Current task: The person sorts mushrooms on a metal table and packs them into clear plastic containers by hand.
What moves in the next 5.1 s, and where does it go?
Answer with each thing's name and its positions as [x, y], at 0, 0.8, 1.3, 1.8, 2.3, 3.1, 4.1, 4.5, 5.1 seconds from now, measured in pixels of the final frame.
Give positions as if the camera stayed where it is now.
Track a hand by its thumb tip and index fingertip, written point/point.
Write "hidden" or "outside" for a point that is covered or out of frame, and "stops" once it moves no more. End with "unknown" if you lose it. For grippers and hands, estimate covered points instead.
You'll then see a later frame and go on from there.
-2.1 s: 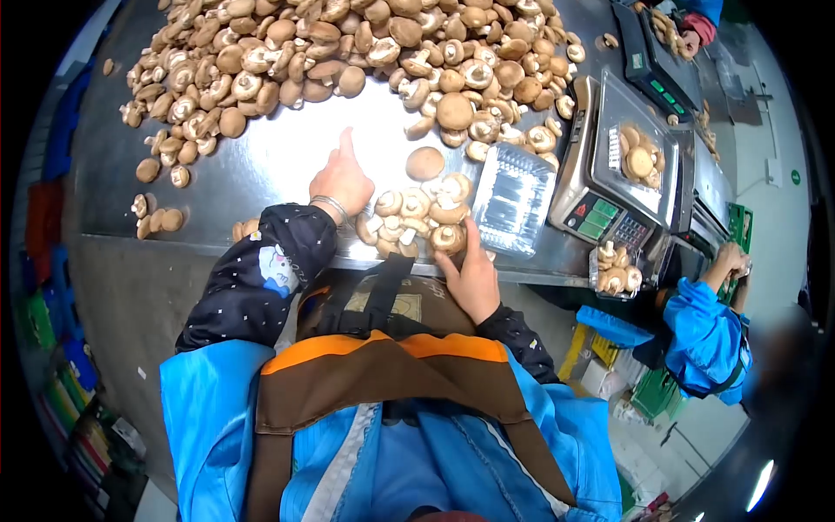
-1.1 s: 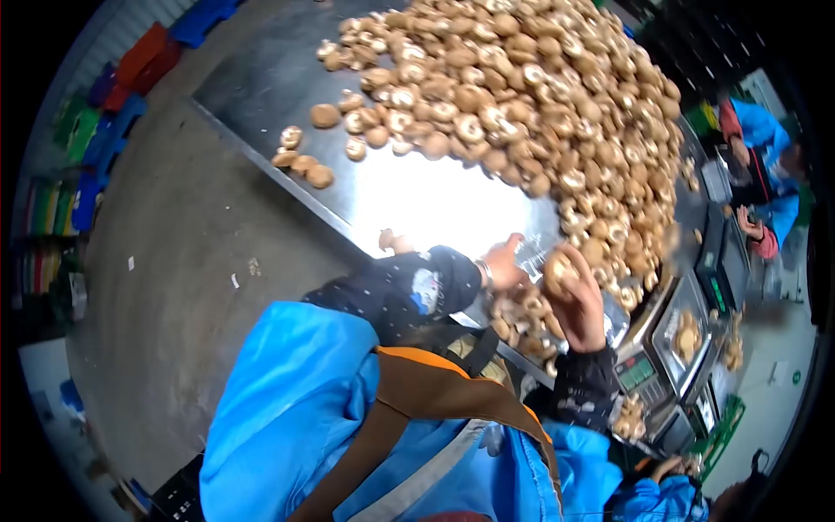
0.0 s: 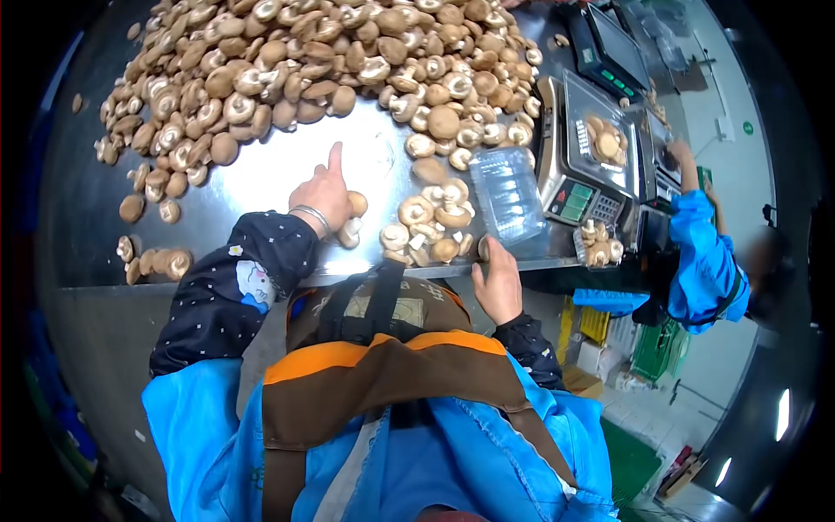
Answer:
brown mushroom: [485, 248] [452, 232] [433, 223] stops
clear plastic container: [365, 167] [365, 182] [345, 136] [362, 132] [406, 159] [533, 121] [623, 146] stops
handful of mushrooms: [431, 219] [392, 192] [352, 132] [365, 132] [405, 158] [526, 120] [619, 145] stops
clear container packed with mushrooms: [604, 141] [604, 141] [604, 141] [604, 141] [604, 141] [612, 144] [687, 156] [701, 153] hidden
left hand: [343, 201]/[335, 143] [358, 187]/[358, 156] [347, 173]/[348, 121] [368, 178]/[358, 128] [347, 167]/[344, 176] [491, 107]/[496, 116] [627, 138]/[601, 123] [552, 143]/[545, 137] [483, 200]/[485, 190]
right hand: [478, 268]/[492, 236] [408, 188]/[404, 144] [391, 113]/[385, 75] [420, 130]/[416, 115] [467, 126]/[440, 117] [603, 160]/[595, 159] [679, 162]/[678, 165] [663, 198]/[664, 192] [499, 237]/[501, 237]

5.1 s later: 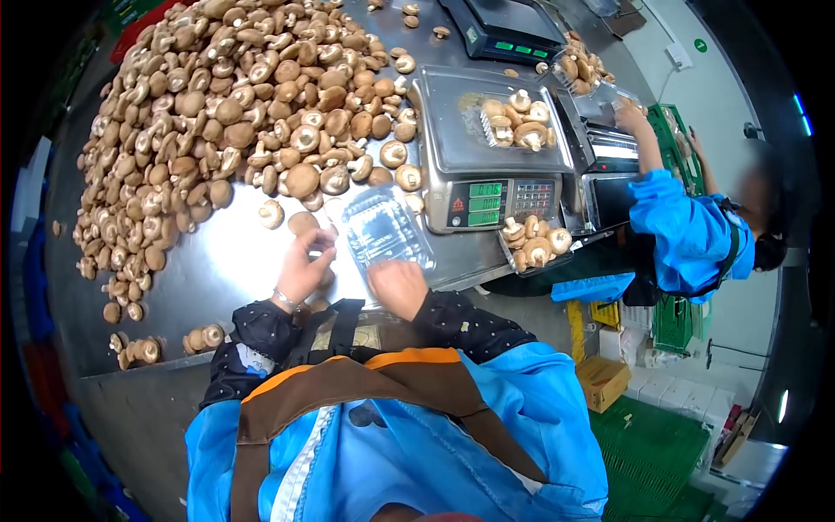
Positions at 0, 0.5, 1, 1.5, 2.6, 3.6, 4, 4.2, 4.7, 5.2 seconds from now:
stack of empty clear plastic containers: [385, 235] [388, 242] [363, 268] [356, 263] [355, 265] [362, 265] [362, 262] [363, 259] [379, 284] [327, 294]
left hand: [333, 249]/[334, 238] [357, 243]/[349, 211] [363, 243]/[366, 228] [370, 226]/[385, 198] [359, 228]/[378, 194] [378, 216]/[380, 204] [371, 215]/[378, 200] [373, 216]/[377, 196] [389, 230]/[396, 200] [283, 261]/[259, 203]
right hand: [371, 278]/[377, 277] [341, 275]/[359, 280] [365, 251]/[358, 245] [377, 265]/[372, 275] [367, 240]/[368, 249] [374, 232]/[369, 225] [378, 223]/[373, 231] [387, 219]/[377, 228] [402, 236]/[381, 244] [296, 269]/[288, 258]

